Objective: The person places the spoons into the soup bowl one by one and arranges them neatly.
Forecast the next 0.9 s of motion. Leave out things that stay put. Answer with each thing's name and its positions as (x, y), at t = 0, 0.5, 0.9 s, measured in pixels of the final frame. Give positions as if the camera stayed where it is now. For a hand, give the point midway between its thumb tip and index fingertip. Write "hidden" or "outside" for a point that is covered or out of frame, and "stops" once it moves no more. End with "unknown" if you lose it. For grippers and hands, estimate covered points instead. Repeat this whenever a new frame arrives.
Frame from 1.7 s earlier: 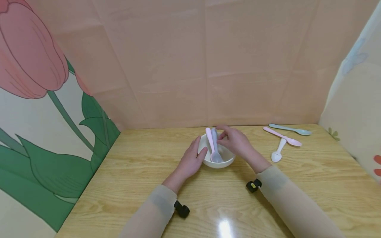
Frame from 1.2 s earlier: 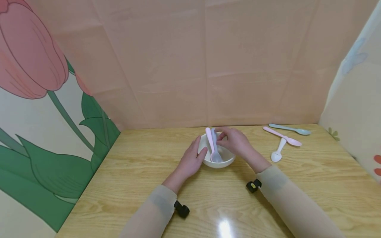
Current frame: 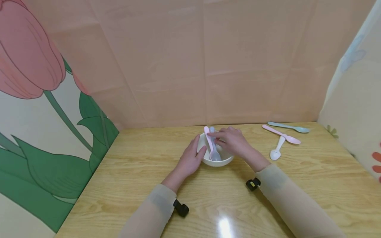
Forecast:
right hand: (219, 139) (220, 137) (227, 133)

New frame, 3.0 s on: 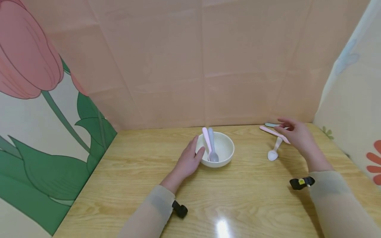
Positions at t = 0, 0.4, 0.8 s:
right hand: (284, 123) (285, 128) (286, 132)

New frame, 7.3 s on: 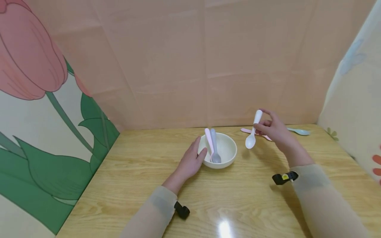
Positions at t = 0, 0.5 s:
white plastic spoon: (254, 130) (243, 124)
right hand: (264, 117) (255, 111)

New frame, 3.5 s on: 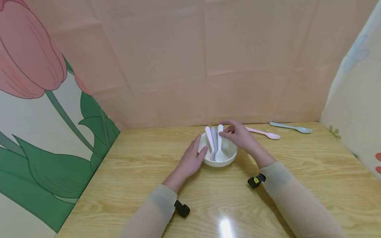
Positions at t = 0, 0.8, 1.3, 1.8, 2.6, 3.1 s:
right hand: (226, 128) (227, 129) (228, 128) (236, 122) (249, 116) (256, 113)

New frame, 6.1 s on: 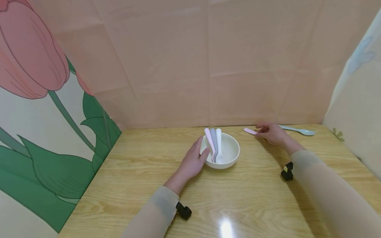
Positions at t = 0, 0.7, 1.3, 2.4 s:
right hand: (263, 131) (262, 133) (263, 131) (263, 118)

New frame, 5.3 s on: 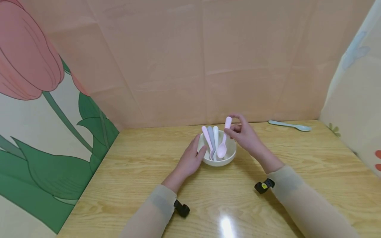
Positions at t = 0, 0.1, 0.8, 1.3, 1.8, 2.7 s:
pink plastic spoon: (225, 138) (224, 138) (222, 142) (221, 142) stops
right hand: (234, 122) (233, 123) (231, 127) (229, 129) (230, 129) (229, 132)

